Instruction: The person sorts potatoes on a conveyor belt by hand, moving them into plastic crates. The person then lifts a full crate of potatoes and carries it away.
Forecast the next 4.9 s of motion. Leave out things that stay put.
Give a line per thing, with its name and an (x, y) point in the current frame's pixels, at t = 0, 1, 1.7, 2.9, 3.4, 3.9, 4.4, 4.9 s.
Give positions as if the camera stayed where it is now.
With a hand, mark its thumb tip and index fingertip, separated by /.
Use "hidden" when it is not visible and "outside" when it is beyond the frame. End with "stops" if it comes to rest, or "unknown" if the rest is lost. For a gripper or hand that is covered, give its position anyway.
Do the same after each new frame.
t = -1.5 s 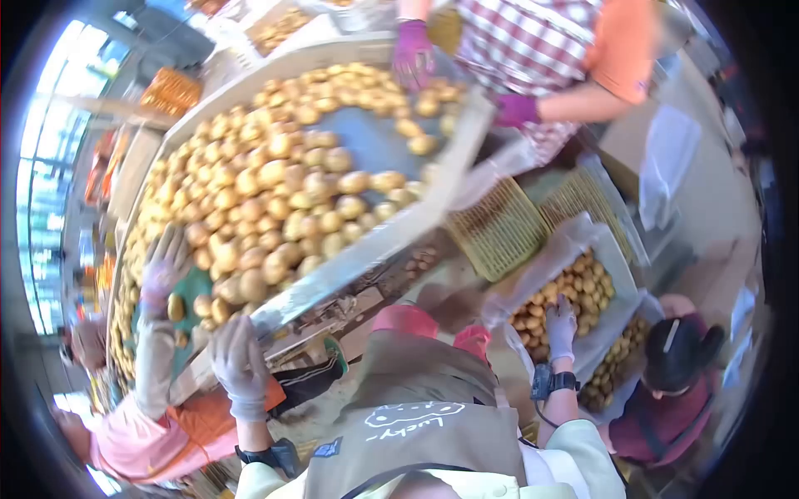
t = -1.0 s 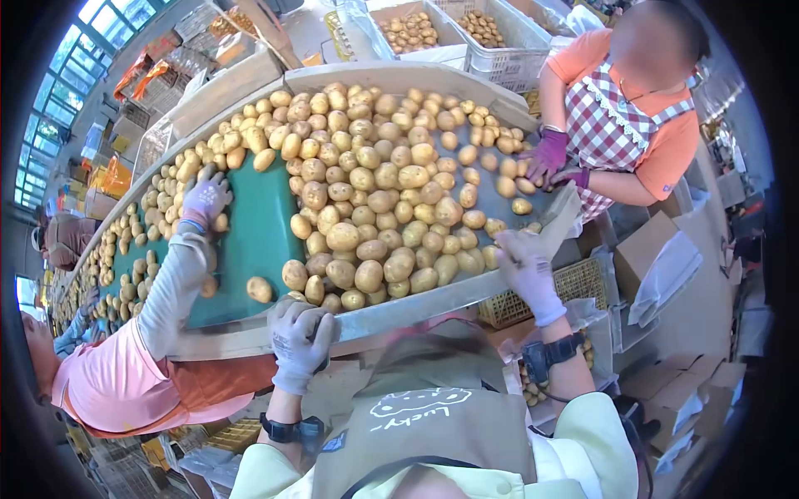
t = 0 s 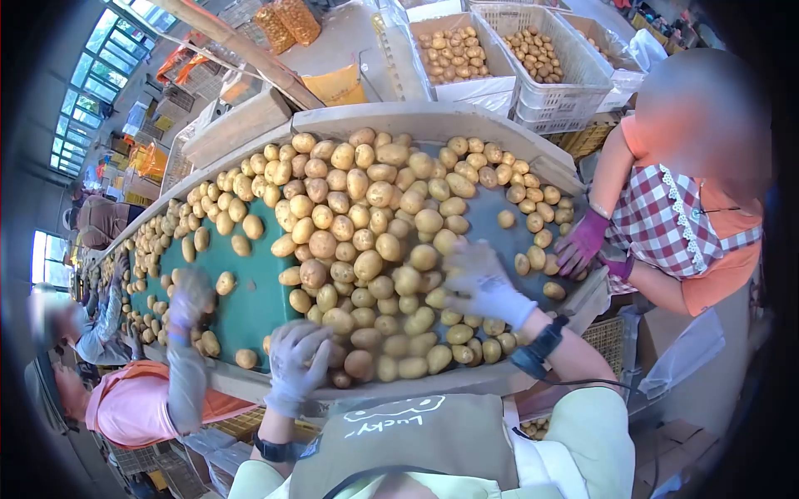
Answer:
left hand: (329, 345)/(329, 333) (326, 324)/(324, 321) (321, 323)/(319, 321) (314, 317)/(309, 318) stops
right hand: (447, 297)/(439, 270) (424, 254)/(426, 230) (403, 241)/(393, 213) (343, 178)/(352, 161) (434, 227)/(436, 215) (417, 187)/(418, 175) (403, 224)/(397, 198) (418, 269)/(417, 249)

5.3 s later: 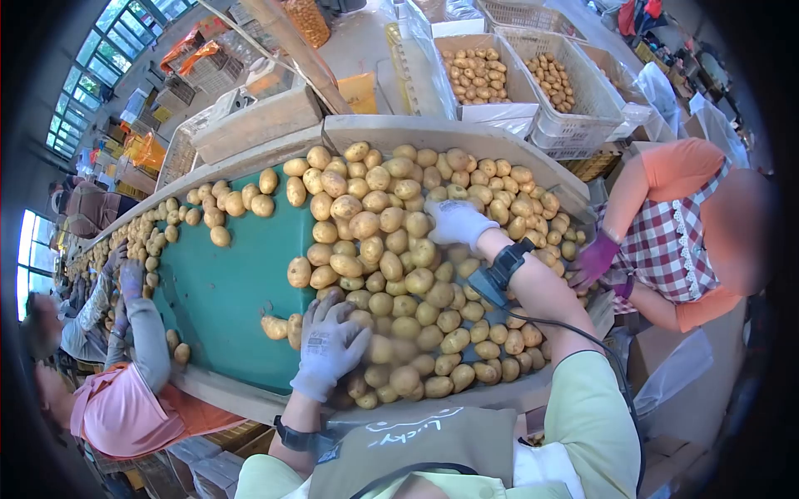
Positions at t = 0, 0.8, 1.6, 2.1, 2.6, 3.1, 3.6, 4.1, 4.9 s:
brownish round potato: hidden hidden (477, 203) (443, 130) (411, 95) hidden hidden hidden hidden
small yellow potato: hidden hidden hidden hidden hidden hidden hidden (479, 341) (563, 117)
right hand: (432, 229)/(431, 217) (438, 202)/(438, 184) (463, 217)/(465, 205) (426, 140)/(425, 119) (405, 136)/(411, 108) (437, 280)/(427, 248) (501, 322)/(501, 292) (481, 351)/(484, 329) (522, 202)/(517, 186)

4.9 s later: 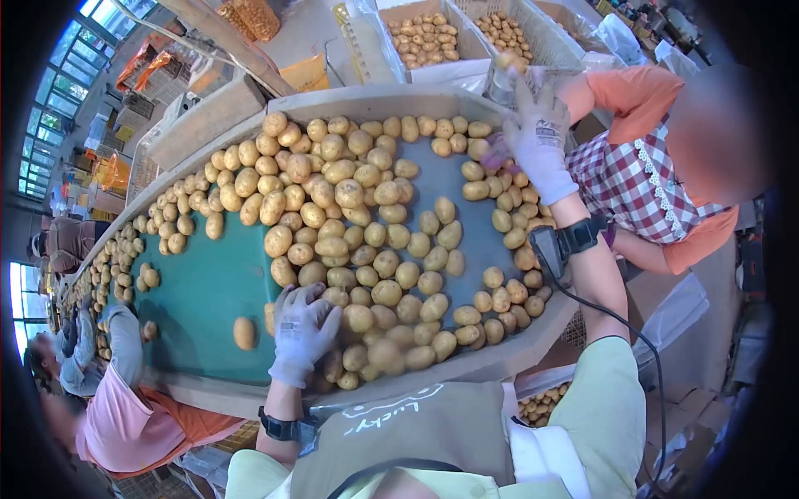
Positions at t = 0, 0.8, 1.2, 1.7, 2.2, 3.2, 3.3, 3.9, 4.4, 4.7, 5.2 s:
small yellow potato: hidden (435, 153) (478, 62) hidden hidden hidden hidden hidden hidden hidden hidden
oval yellow potato: hidden hidden hidden (414, 214) (485, 21) hidden hidden hidden hidden hidden hidden
oval yellow potato: hidden hidden hidden hidden hidden (359, 148) (358, 149) (485, 17) hidden hidden hidden
right hand: (475, 152)/(468, 138) (430, 162)/(429, 154) (466, 100)/(467, 79) (421, 232)/(412, 215) (440, 111)/(427, 86) (361, 158)/(359, 146) (360, 158)/(359, 147) (444, 122)/(438, 91) (433, 311)/(421, 280) (431, 291)/(420, 278) (434, 258)/(427, 241)

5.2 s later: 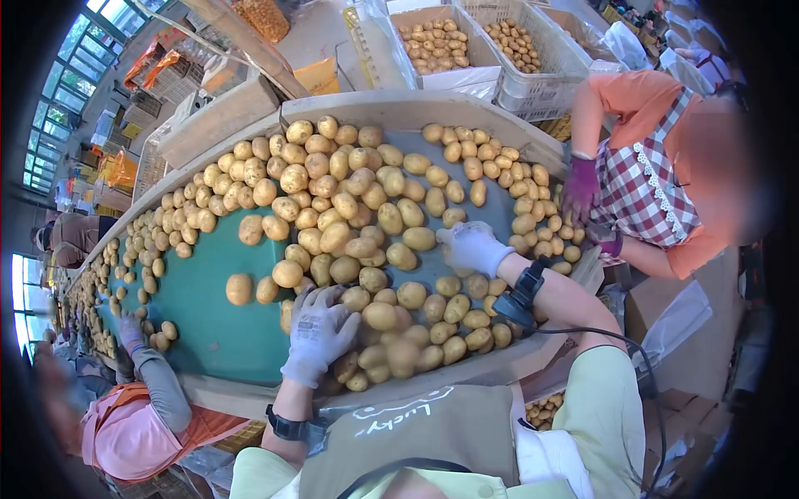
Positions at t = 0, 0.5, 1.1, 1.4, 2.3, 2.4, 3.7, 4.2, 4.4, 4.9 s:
small yellow potato: hidden hidden hidden hidden hidden hidden (448, 244) (483, 94) hidden hidden
left hand: (358, 319)/(347, 315) (357, 321)/(347, 318) (356, 319)/(350, 320) (360, 316)/(353, 317) (341, 316)/(335, 318) (343, 318)/(337, 318) (339, 313)/(333, 311) (335, 319)/(332, 316) (333, 318)/(329, 314) (325, 314)/(324, 311)
right hand: (447, 257)/(440, 241) (434, 135)/(427, 109) (426, 282)/(414, 242) (472, 352)/(461, 317) (474, 250)/(480, 225) (430, 282)/(440, 241) (454, 258)/(442, 239) (457, 148)/(460, 129) (399, 156)/(399, 129) (409, 178)/(410, 169)

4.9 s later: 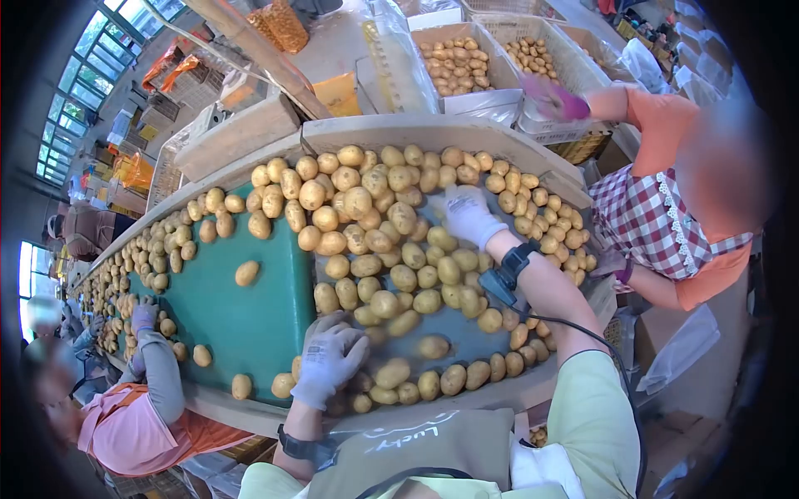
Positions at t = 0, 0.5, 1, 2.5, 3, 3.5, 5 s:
left hand: (365, 341)/(362, 338) (363, 341)/(358, 338) (360, 345)/(354, 342) (361, 337)/(354, 337) (362, 339)/(355, 341) (364, 337)/(354, 339) (380, 356)/(378, 337)
right hand: (445, 209)/(445, 199) (462, 147)/(472, 123) (442, 306)/(437, 294) (461, 237)/(457, 211) (457, 256)/(450, 230) (461, 276)/(455, 252) (400, 285)/(391, 249)

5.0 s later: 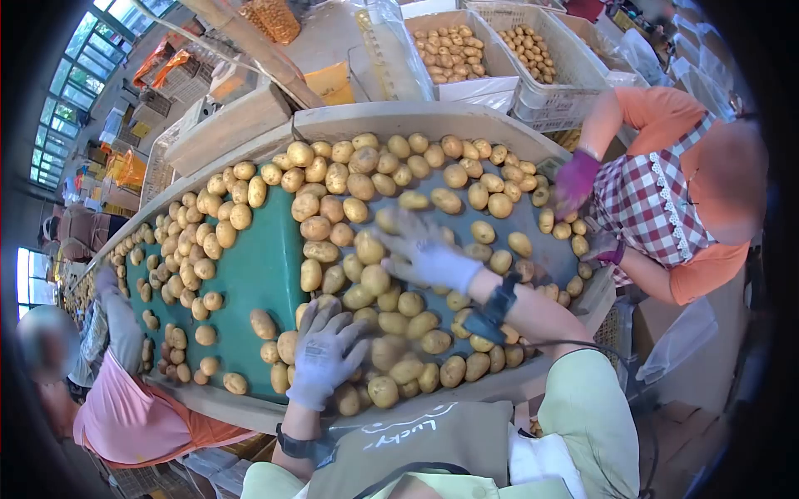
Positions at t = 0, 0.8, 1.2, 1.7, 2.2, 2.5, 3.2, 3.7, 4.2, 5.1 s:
large yellow potato: hidden hidden hidden hidden hidden hidden (400, 348) (422, 207) (452, 158) hidden
left hand: (364, 342)/(363, 323) (330, 325)/(326, 321) (328, 321)/(323, 319) (329, 323)/(325, 320) (337, 325)/(334, 320) (338, 332)/(338, 325) (334, 336)/(336, 325) (340, 343)/(341, 330) (338, 341)/(339, 329) (320, 331)/(324, 318)
right hand: (384, 271)/(375, 234) (470, 275)/(467, 248) (453, 282)/(454, 265) (399, 361)/(385, 347) (405, 365)/(387, 357) (394, 353)/(383, 341) (406, 358)/(383, 345) (430, 208)/(428, 196) (464, 182)/(463, 154) (429, 284)/(423, 254)

